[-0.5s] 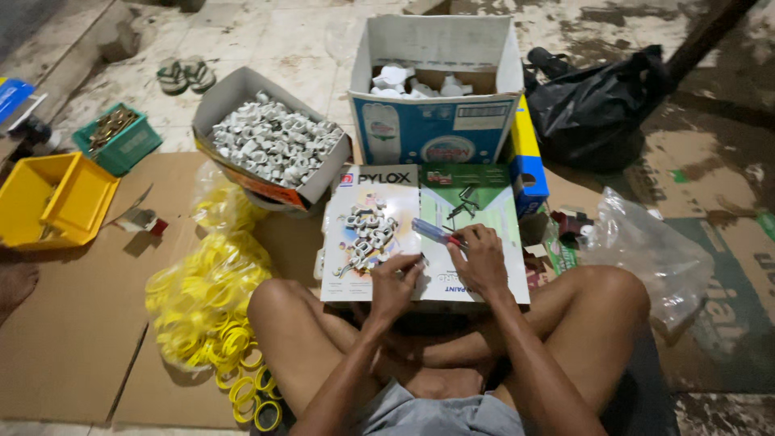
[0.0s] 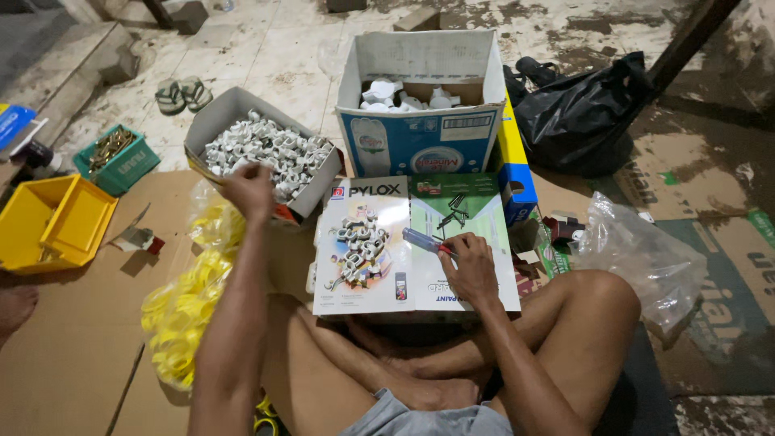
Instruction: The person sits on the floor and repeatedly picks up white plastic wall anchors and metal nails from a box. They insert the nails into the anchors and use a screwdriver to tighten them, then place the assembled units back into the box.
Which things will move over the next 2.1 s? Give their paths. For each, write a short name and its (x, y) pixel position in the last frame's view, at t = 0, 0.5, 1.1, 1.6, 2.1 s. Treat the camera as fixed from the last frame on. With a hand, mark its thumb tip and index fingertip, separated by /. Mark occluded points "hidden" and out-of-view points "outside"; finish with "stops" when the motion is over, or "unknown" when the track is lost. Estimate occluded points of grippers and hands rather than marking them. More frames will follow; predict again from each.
white plastic anchor clip: hidden (243, 165) (374, 267) (381, 271) hidden
left hand: (268, 167)/(265, 167) (253, 173)/(253, 171) (382, 272)/(380, 256) (388, 275)/(385, 265) (434, 288)/(436, 277)
right hand: (441, 254)/(445, 247) (442, 254)/(447, 247) (445, 240)/(451, 236) (449, 247)/(456, 243) (475, 260)/(469, 255)

